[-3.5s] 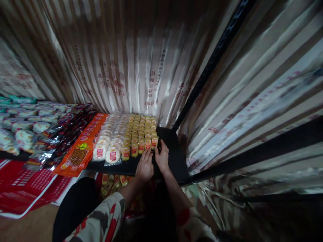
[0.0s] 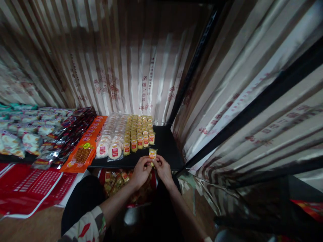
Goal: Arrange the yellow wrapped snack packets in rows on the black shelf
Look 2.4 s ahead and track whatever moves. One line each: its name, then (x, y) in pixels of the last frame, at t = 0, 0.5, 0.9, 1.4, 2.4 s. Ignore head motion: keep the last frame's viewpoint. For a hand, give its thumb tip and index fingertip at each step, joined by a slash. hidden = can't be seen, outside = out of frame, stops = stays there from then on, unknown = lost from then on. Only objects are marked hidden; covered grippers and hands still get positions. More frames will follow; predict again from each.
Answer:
yellow snack packet with red label: (152, 155) (163, 132) (159, 124) (156, 121) (156, 123)
left hand: (150, 164)/(154, 162) (161, 144)/(163, 141) (161, 135)/(162, 128) (160, 133)/(160, 128) (162, 137)/(163, 132)
right hand: (154, 159)/(154, 156) (163, 135)/(163, 134) (160, 127)/(160, 127) (157, 125)/(158, 124) (157, 126)/(158, 125)

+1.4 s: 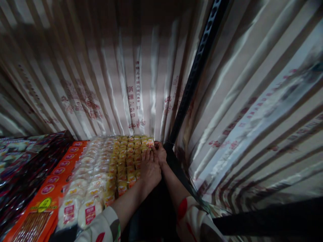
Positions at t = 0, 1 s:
left hand: (159, 165)/(156, 155) (161, 177)/(162, 165)

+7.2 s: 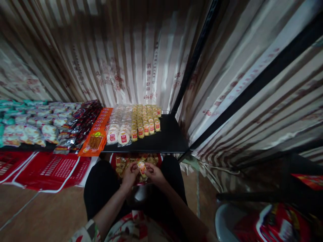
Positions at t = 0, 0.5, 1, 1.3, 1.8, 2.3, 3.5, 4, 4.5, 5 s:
yellow snack packet with red label: (142, 168) (146, 169) (161, 147) (170, 128) (165, 115) (160, 116) stops
left hand: (142, 168)/(139, 164) (144, 171)/(143, 165) (156, 148)/(155, 141) (168, 133)/(169, 128) (172, 122)/(171, 119) (170, 124)/(168, 121) unknown
right hand: (142, 171)/(142, 165) (145, 173)/(144, 169) (162, 148)/(160, 146) (171, 130)/(170, 128) (166, 118)/(165, 117) (162, 116)/(162, 116) (161, 115)/(162, 112) (160, 135)/(158, 132) (139, 176)/(135, 175) (138, 173)/(135, 172)

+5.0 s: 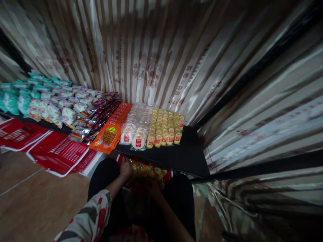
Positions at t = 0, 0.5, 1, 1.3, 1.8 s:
yellow snack packet with red label: hidden hidden hidden (147, 173) (169, 171)
left hand: (127, 166)/(128, 160) (127, 160)/(129, 163) (133, 168)/(137, 164) (148, 176)/(149, 171) (170, 172)/(168, 163)
right hand: (144, 183)/(141, 180) (144, 181)/(141, 179) (147, 183)/(143, 176) (150, 182)/(151, 171) (170, 179)/(171, 169)

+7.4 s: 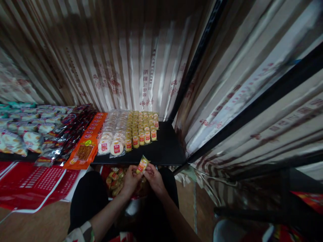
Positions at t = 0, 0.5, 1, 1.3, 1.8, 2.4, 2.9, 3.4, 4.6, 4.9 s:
yellow snack packet with red label: (142, 165) (162, 146) (163, 129) (159, 127) stops
yellow snack packet with red label: hidden hidden hidden hidden hidden hidden hidden hidden (129, 177) (134, 173)
left hand: (143, 172)/(139, 170) (158, 154)/(159, 146) (170, 139)/(168, 134) (167, 137)/(165, 132) (165, 140)/(162, 132) (158, 154)/(162, 148) (123, 183)/(127, 180) (118, 185)/(118, 182) (125, 184)/(126, 177) (130, 182)/(128, 178)
right hand: (143, 171)/(144, 165) (163, 149)/(164, 144) (165, 134)/(165, 129) (161, 130)/(159, 126) (159, 130)/(159, 129) (160, 129)/(161, 128) (147, 161)/(144, 159) unknown

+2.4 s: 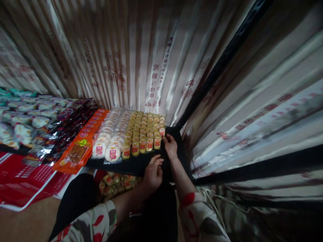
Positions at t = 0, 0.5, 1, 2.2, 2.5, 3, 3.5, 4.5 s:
yellow snack packet with red label: hidden hidden hidden (122, 189) (128, 186) (153, 178) (171, 156) (164, 141)
left hand: (159, 170)/(165, 162) (114, 195)/(120, 191) (110, 194)/(111, 189) (117, 196)/(119, 187) (123, 196)/(121, 190) (147, 188)/(148, 185) (165, 169)/(168, 159) (162, 154)/(164, 149)
right hand: (165, 137)/(166, 135) (144, 177)/(142, 173) unknown

